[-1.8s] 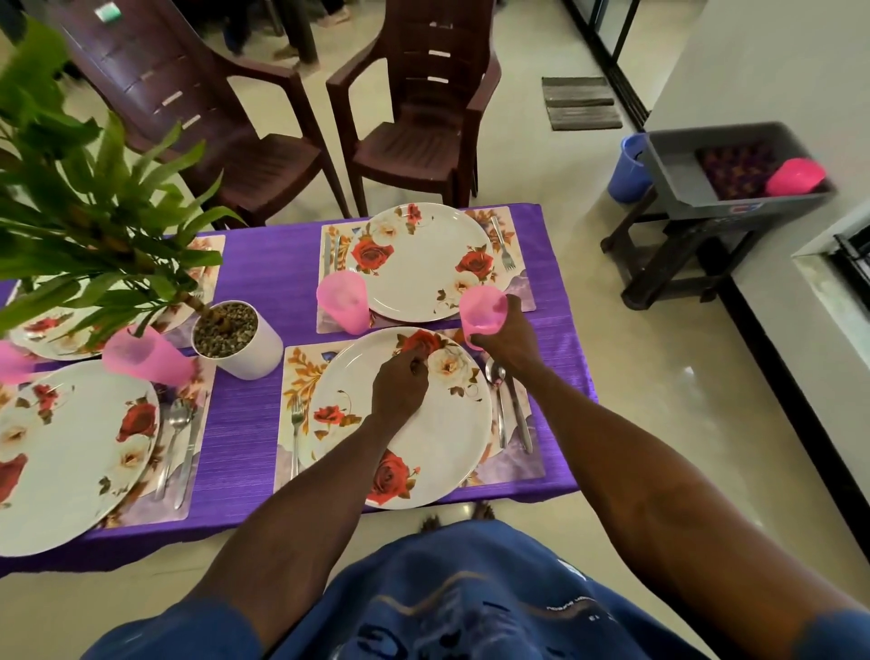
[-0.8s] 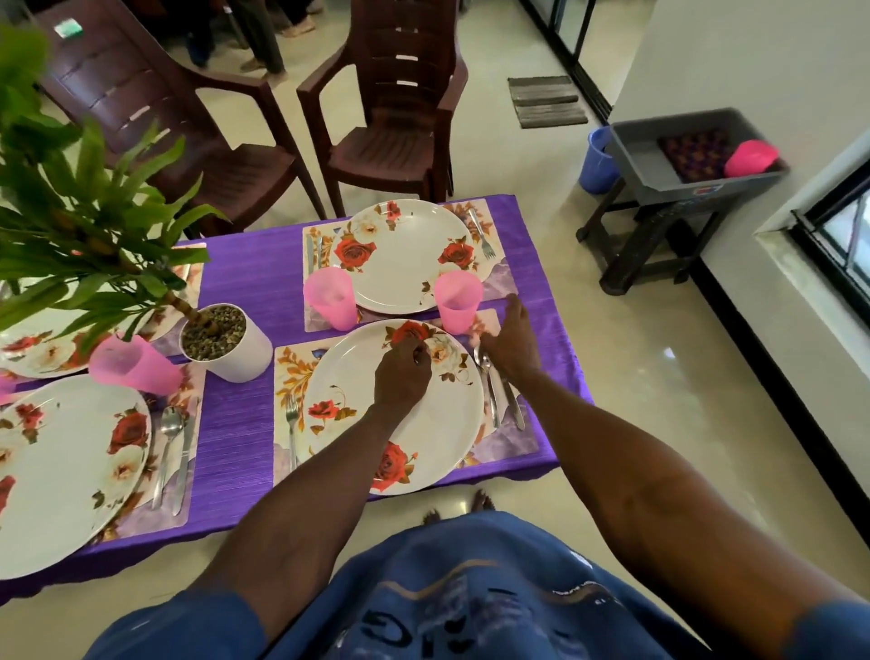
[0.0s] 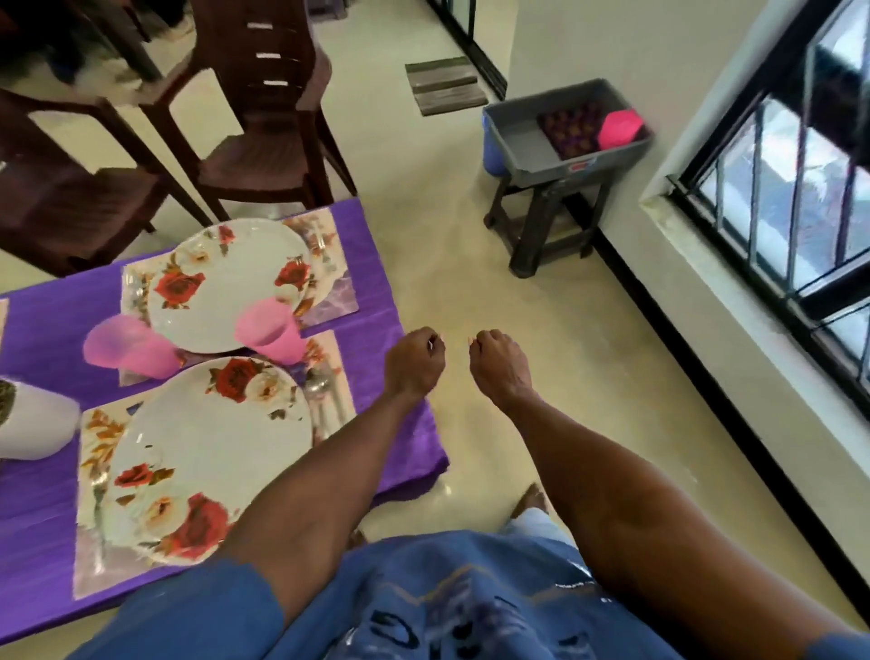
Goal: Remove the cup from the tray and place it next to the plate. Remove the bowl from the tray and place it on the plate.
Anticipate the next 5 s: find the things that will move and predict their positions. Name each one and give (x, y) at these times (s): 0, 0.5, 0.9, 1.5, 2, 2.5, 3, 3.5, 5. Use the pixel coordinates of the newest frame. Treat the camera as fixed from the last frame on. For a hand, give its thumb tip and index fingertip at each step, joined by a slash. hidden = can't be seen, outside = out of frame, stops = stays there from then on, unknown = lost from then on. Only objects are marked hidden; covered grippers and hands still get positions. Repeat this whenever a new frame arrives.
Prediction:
bright pink bowl: (620, 128) (620, 128) (620, 128) (620, 128) (620, 128) (612, 134) (615, 102) (576, 63) (244, 151)
left hand: (437, 341)/(434, 349) (565, 303)/(563, 310) (567, 211)/(562, 218) (582, 122)/(578, 131) (609, 103)/(602, 104) (610, 126)/(595, 137) (614, 90)/(604, 105) (575, 38)/(562, 67) (228, 152)/(246, 175)
right hand: (476, 340)/(481, 347) (622, 307)/(613, 310) (629, 210)/(629, 211) (644, 118)/(638, 125) (647, 102)/(653, 113) (620, 127)/(624, 134) (624, 97)/(623, 105) (581, 53)/(577, 65) (224, 133)/(234, 138)

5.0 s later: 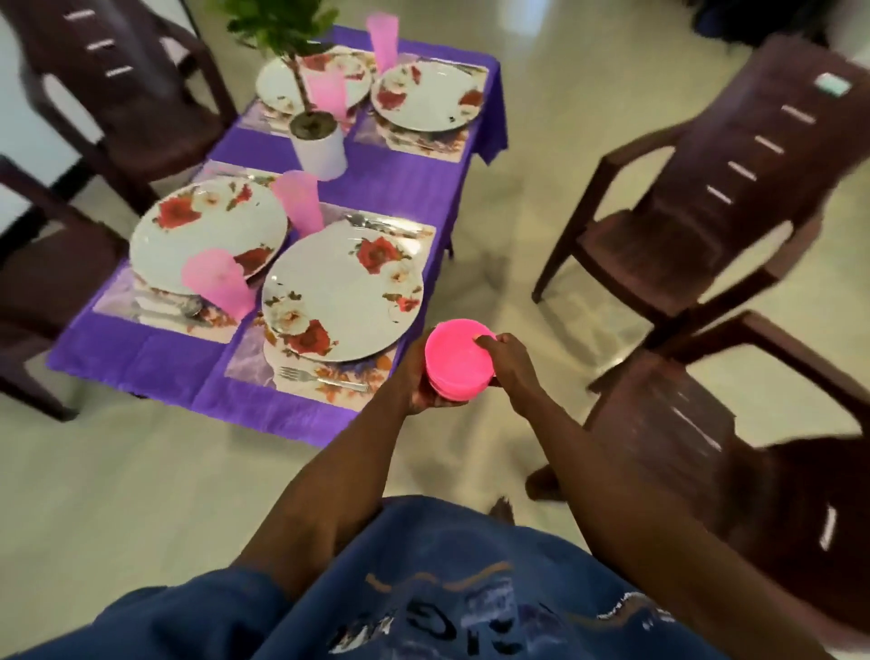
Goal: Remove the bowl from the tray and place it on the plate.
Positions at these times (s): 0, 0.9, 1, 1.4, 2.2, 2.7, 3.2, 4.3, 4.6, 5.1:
bright pink bowl: (459, 355) (363, 255) (357, 262) (351, 257) (347, 251) (346, 251) (343, 243) stops
bright pink bowl: (459, 365) (369, 258) (364, 264) (361, 260) (353, 300) (354, 297) (356, 300) (359, 296) (378, 269) (419, 175)
bright pink bowl: hidden hidden hidden hidden (358, 302) (359, 299) (361, 302) (363, 298) (381, 271) (421, 177)
bright pink bowl: hidden hidden hidden hidden (363, 304) (364, 300) (365, 304) (368, 300) (384, 273) (423, 180)
left hand: (442, 329)/(455, 354) (341, 250)/(362, 253) (331, 263)/(353, 263) (329, 252)/(349, 263) (334, 303)/(337, 314) (335, 301)/(339, 306) (336, 302)/(338, 313) (339, 300)/(342, 304) (357, 270)/(363, 270) (393, 165)/(404, 174)
right hand: (477, 337)/(485, 352) (366, 230)/(371, 216) (361, 233)/(362, 222) (347, 225)/(354, 224) (365, 230)/(363, 225) (366, 229)/(362, 224) (366, 217)/(360, 212) (360, 213)/(360, 207) (368, 194)/(372, 199) (407, 120)/(433, 132)

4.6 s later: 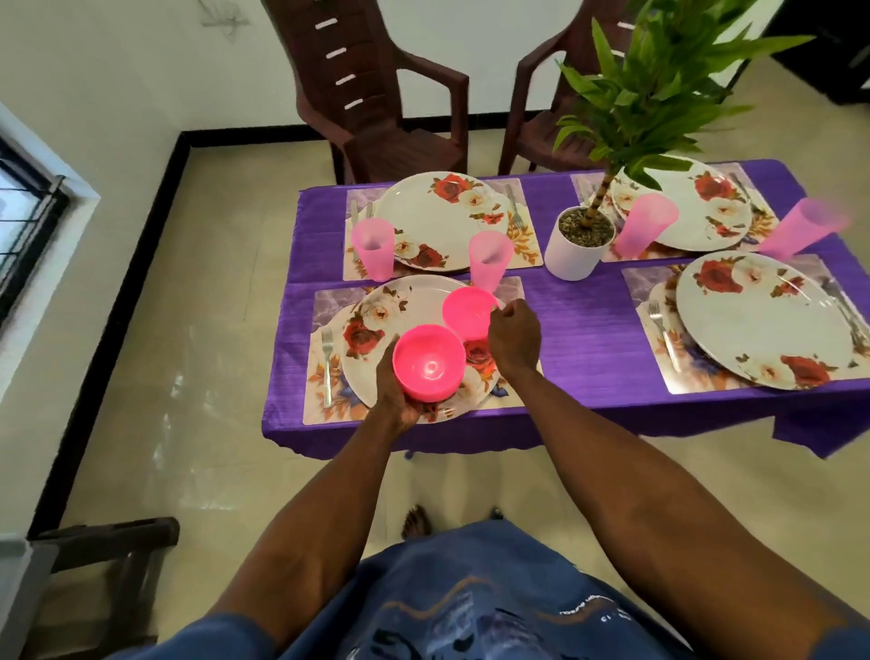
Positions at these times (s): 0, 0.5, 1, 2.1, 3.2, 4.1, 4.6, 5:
bright pink bowl: (430, 361) (569, 348) (767, 323) (797, 278) (790, 275) stops
bright pink bowl: (430, 365) (572, 353) (778, 329) (756, 266) (776, 281) outside outside outside
bright pink bowl: (430, 369) (571, 357) (776, 335) (756, 270) (777, 284) outside outside outside
left hand: (406, 342)/(427, 348) (552, 316)/(570, 333) (769, 294)/(777, 318) (737, 248)/(736, 251) (758, 265)/(761, 267) (866, 251)/(841, 254) outside outside
right hand: (499, 310)/(501, 317) (614, 301)/(628, 337) (810, 317)/(824, 323) (838, 280)/(837, 285) (834, 280)/(828, 282) outside outside outside

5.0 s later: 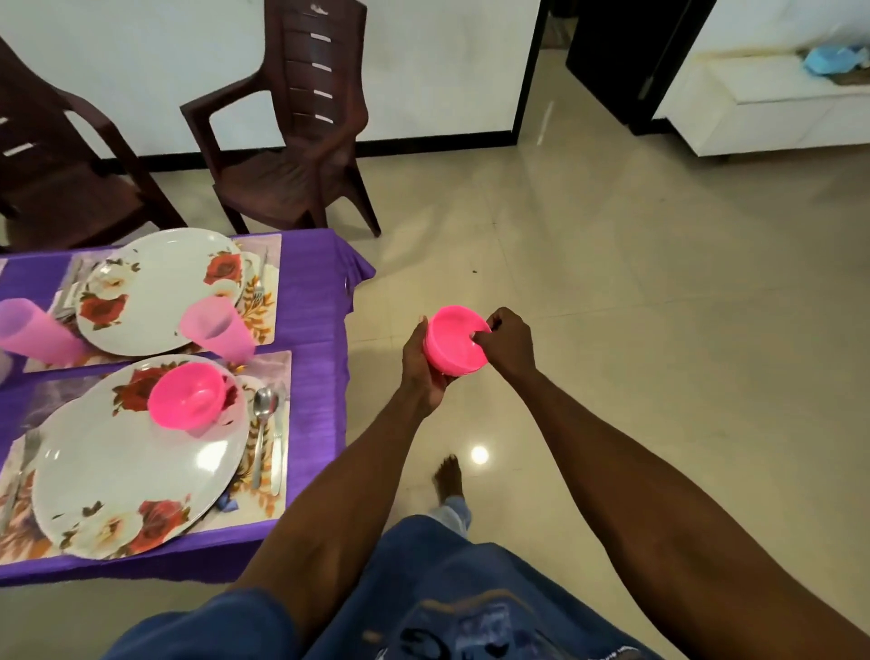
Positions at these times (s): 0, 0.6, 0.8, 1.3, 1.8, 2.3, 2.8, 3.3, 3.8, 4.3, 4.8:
bright pink bowl: (457, 339) (403, 203) (367, 170) (286, 107) (166, 153) (103, 247) (107, 274) (104, 300) stops
bright pink bowl: (457, 344) (405, 211) (367, 195) (277, 151) (179, 198) (153, 268) (176, 268) (183, 283) (180, 283) (170, 275) (46, 245)
left hand: (431, 321)/(446, 329) (379, 189)/(397, 203) (341, 170)/(356, 185) (257, 152)/(261, 157) (163, 202)/(168, 216) (152, 262)/(161, 279) (175, 250)/(193, 263) (180, 262)/(205, 283) (176, 263)/(202, 284) (169, 261)/(181, 277) (42, 235)/(51, 249)
right hand: (474, 337)/(489, 334) (421, 190)/(425, 194) (380, 157)/(389, 163) (296, 101)/(303, 103) (175, 144)/(177, 144) (99, 231)/(99, 236) (96, 248)/(91, 281) (86, 275)/(77, 306) (81, 284)/(76, 306) (39, 270)/(46, 280) outside

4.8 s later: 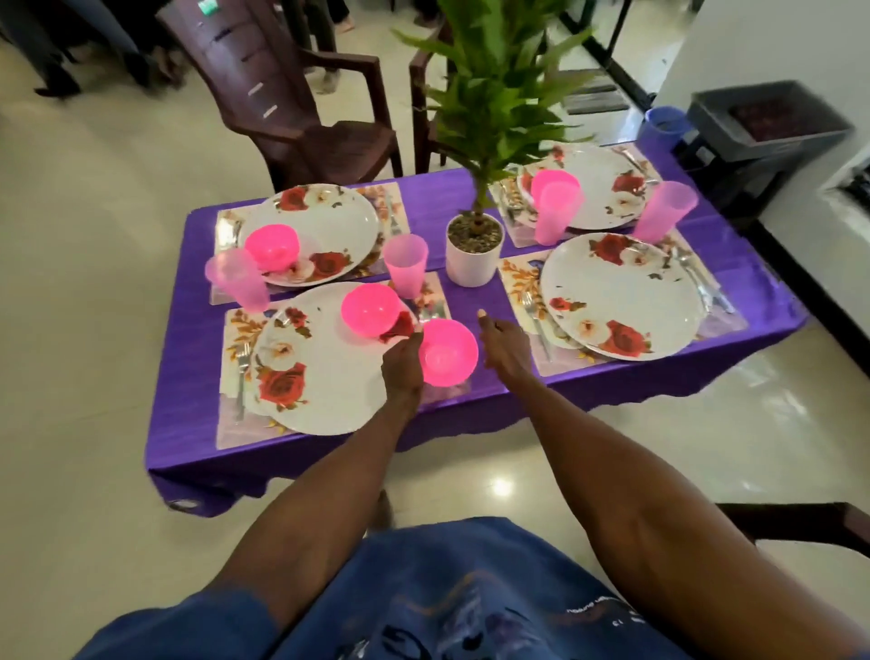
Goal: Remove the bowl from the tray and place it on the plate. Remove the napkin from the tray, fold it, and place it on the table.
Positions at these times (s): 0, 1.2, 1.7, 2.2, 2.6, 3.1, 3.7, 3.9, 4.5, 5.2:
bright pink bowl: (446, 352) (636, 262) (631, 260) (632, 260) (642, 257) (644, 257) (644, 257) (644, 257) (644, 257) hidden
left hand: (417, 331)/(425, 339) (590, 260)/(590, 282) (587, 260)/(589, 278) (593, 259)/(595, 278) (599, 258)/(600, 278) (648, 229)/(639, 242) (763, 242)/(757, 255) (812, 231)/(800, 244) outside/(869, 241) (778, 139)/(765, 143)
right hand: (482, 310)/(481, 342) (662, 273)/(666, 265) (655, 265)/(655, 262) (663, 261)/(657, 259) (673, 247)/(675, 252) (708, 245)/(703, 243) (819, 256)/(812, 262) (853, 242)/(845, 247) outside (838, 133)/(830, 135)

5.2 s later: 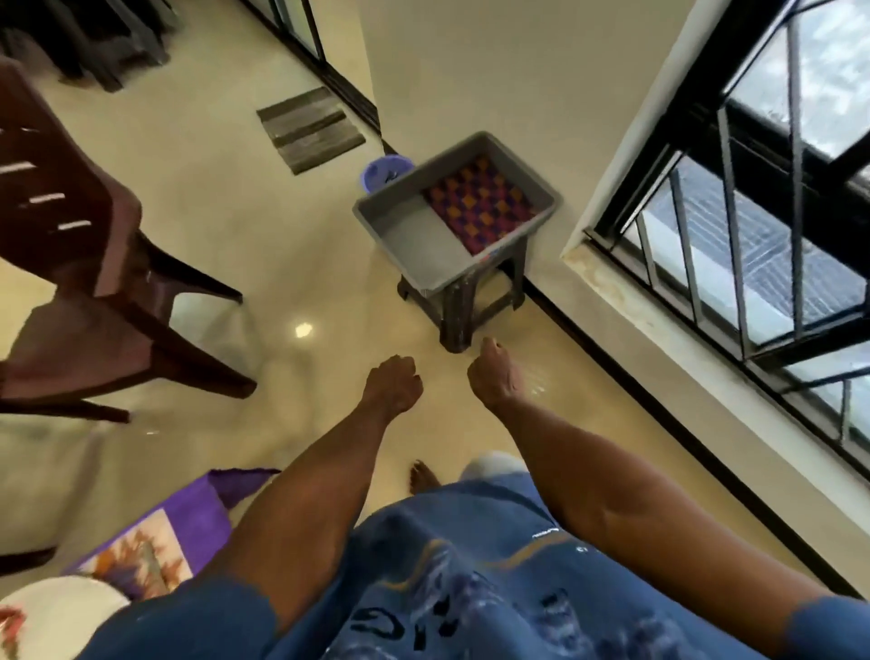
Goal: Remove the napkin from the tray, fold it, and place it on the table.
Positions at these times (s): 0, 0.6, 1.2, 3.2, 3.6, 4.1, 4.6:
purple and orange checkered napkin: (478, 204) (478, 204) (478, 204) (483, 190) (447, 168) (427, 146) (425, 130)
left hand: (415, 376)/(408, 371) (400, 218)/(394, 222) (419, 183)/(421, 187) (443, 177)/(445, 178) (428, 123)/(431, 131) (419, 116)/(427, 115) (424, 108)/(432, 112)
right hand: (484, 363)/(481, 352) (462, 219)/(463, 220) (447, 220)/(453, 224) (478, 223)/(486, 228) (472, 184)/(470, 176) (448, 130)/(449, 129) (431, 102)/(432, 105)

